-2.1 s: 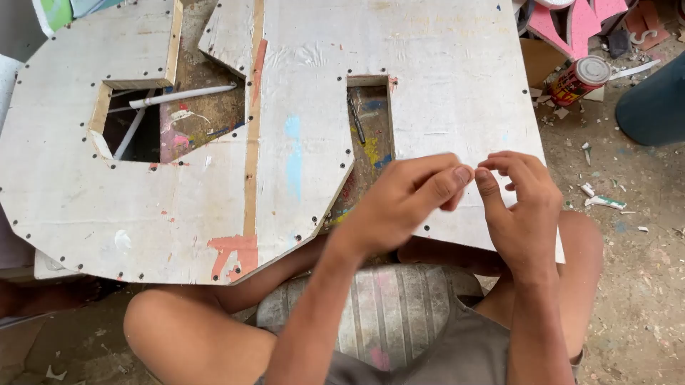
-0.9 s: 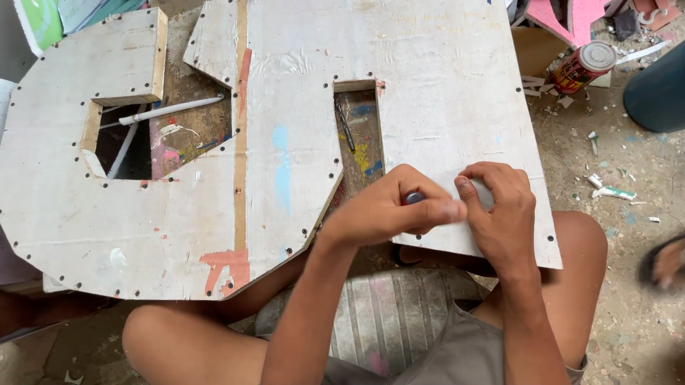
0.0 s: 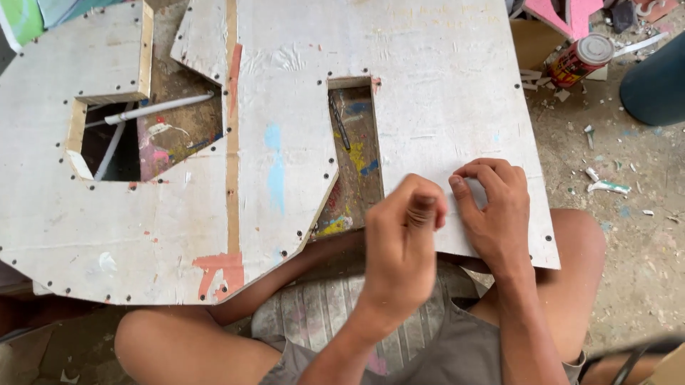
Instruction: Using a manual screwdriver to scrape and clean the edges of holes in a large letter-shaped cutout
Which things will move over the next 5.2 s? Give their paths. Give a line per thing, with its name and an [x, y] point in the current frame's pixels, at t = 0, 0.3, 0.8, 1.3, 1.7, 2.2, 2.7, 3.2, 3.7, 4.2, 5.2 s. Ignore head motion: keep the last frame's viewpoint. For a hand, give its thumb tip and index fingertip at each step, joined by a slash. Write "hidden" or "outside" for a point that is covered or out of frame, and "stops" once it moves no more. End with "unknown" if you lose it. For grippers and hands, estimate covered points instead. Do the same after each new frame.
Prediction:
red-handled screwdriver: [437, 219] [429, 239] [431, 206] [403, 221] [407, 220] [412, 219] [417, 219] [411, 212] [411, 215] [424, 239] [408, 225]
left hand: [425, 183]/[445, 224] [434, 187]/[420, 265] [419, 175]/[438, 224] [413, 180]/[418, 229] [450, 192]/[420, 249] [456, 201]/[425, 247] [462, 196]/[420, 247] [457, 227]/[406, 243] [450, 248]/[394, 244] [454, 207]/[440, 243] [451, 236]/[407, 254]
right hand: [455, 172]/[457, 176] [455, 174]/[457, 177] [453, 175]/[457, 178] [454, 174]/[457, 179] [454, 173]/[457, 177] [453, 173]/[457, 177] [451, 176]/[457, 178] [448, 173]/[455, 175] [447, 173]/[454, 175] [449, 181]/[452, 181] [445, 188]/[443, 186]

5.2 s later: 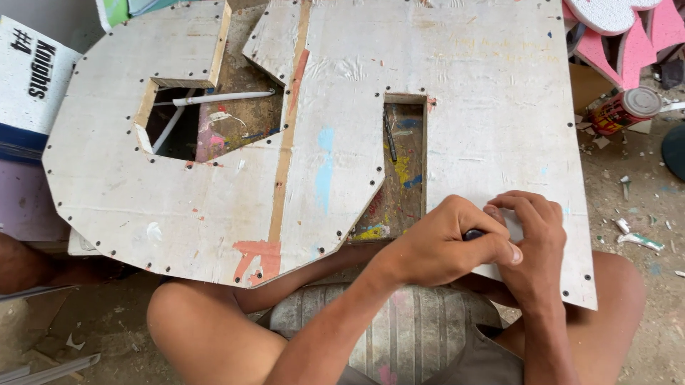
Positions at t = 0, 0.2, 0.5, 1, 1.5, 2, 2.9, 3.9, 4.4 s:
red-handled screwdriver: [473, 235] [472, 231] [475, 226] [475, 230] [475, 235] hidden hidden [573, 251] [521, 240]
left hand: [517, 252]/[469, 264] [513, 256]/[470, 262] [514, 257]/[462, 256] [507, 228]/[496, 258] [515, 215]/[480, 262] [515, 237]/[469, 256] [513, 255]/[455, 251] [417, 234]/[420, 247] [431, 244]/[425, 244]
right hand: [493, 211]/[491, 209] [494, 214]/[489, 208] [491, 208]/[491, 207] [492, 213]/[492, 207] [496, 224]/[488, 211] [484, 219]/[485, 211] [484, 208]/[489, 202] [622, 246]/[620, 221] [549, 230]/[543, 219]

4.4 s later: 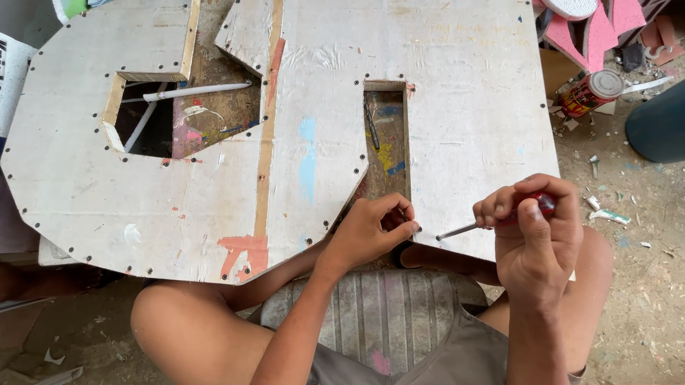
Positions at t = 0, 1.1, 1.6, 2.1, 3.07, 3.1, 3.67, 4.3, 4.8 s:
red-handled screwdriver: [503, 215] [474, 215] [479, 200] [454, 224] [447, 229] stops
left hand: [417, 226]/[411, 227] [417, 217]/[393, 226] [440, 249]/[412, 259] [436, 250]/[447, 248] [436, 255]/[444, 250] [435, 255]/[444, 249] [433, 252]/[445, 251] [432, 253]/[446, 253] [432, 252]/[441, 256]
right hand: [529, 203]/[523, 193] [492, 229]/[427, 216] [491, 227]/[492, 232] [467, 194]/[490, 238] [483, 196]/[483, 244] [484, 195]/[483, 244] [496, 204]/[484, 239] [499, 199]/[485, 238] [491, 194]/[471, 231]

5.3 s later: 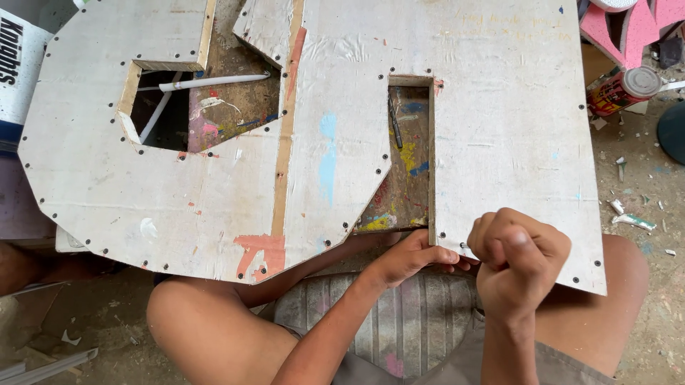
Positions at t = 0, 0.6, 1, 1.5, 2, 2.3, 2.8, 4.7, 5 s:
red-handled screwdriver: [473, 245] [476, 246] [525, 241] hidden hidden hidden hidden hidden hidden
left hand: [455, 259]/[465, 261] [454, 255]/[424, 291] [600, 148]/[627, 185] [639, 188]/[593, 260] [556, 199]/[577, 248] [542, 194]/[579, 227] [542, 182]/[581, 230] [618, 196]/[609, 269] [551, 211]/[567, 210]
right hand: [509, 227]/[500, 268] [493, 229]/[520, 266] [568, 210]/[508, 267] [505, 239]/[527, 253] [516, 258]/[528, 265] [513, 254]/[529, 262] [510, 241]/[539, 262] [547, 252]/[542, 267] [530, 269]/[551, 264]

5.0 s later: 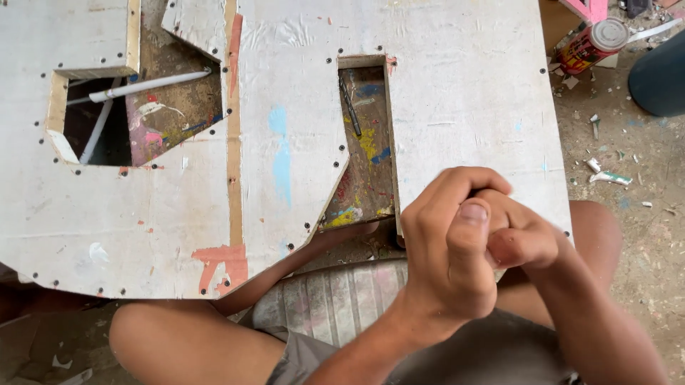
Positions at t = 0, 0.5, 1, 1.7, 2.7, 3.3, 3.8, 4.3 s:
red-handled screwdriver: hidden [466, 218] [489, 230] [454, 202] [445, 227] [441, 229] [464, 214] [478, 215]
left hand: [473, 204]/[503, 195] [481, 162]/[520, 186] [593, 185]/[557, 268] [440, 200]/[461, 160] [466, 235]/[440, 232] [447, 238]/[439, 229] [491, 219]/[446, 237] [459, 248]/[477, 240]
right hand: [486, 253]/[507, 244] [427, 221]/[420, 230] [537, 191]/[498, 232] [470, 171]/[439, 204] [490, 234]/[487, 229] [481, 236]/[489, 243] [475, 278]/[525, 238] [516, 244]/[472, 227]

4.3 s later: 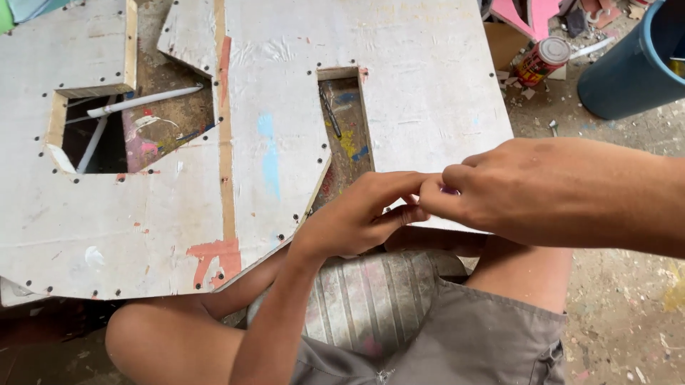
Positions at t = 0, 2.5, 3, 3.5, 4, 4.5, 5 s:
red-handled screwdriver: [447, 192] [335, 109] [335, 109] [335, 109] [335, 109] [346, 128] [424, 176]

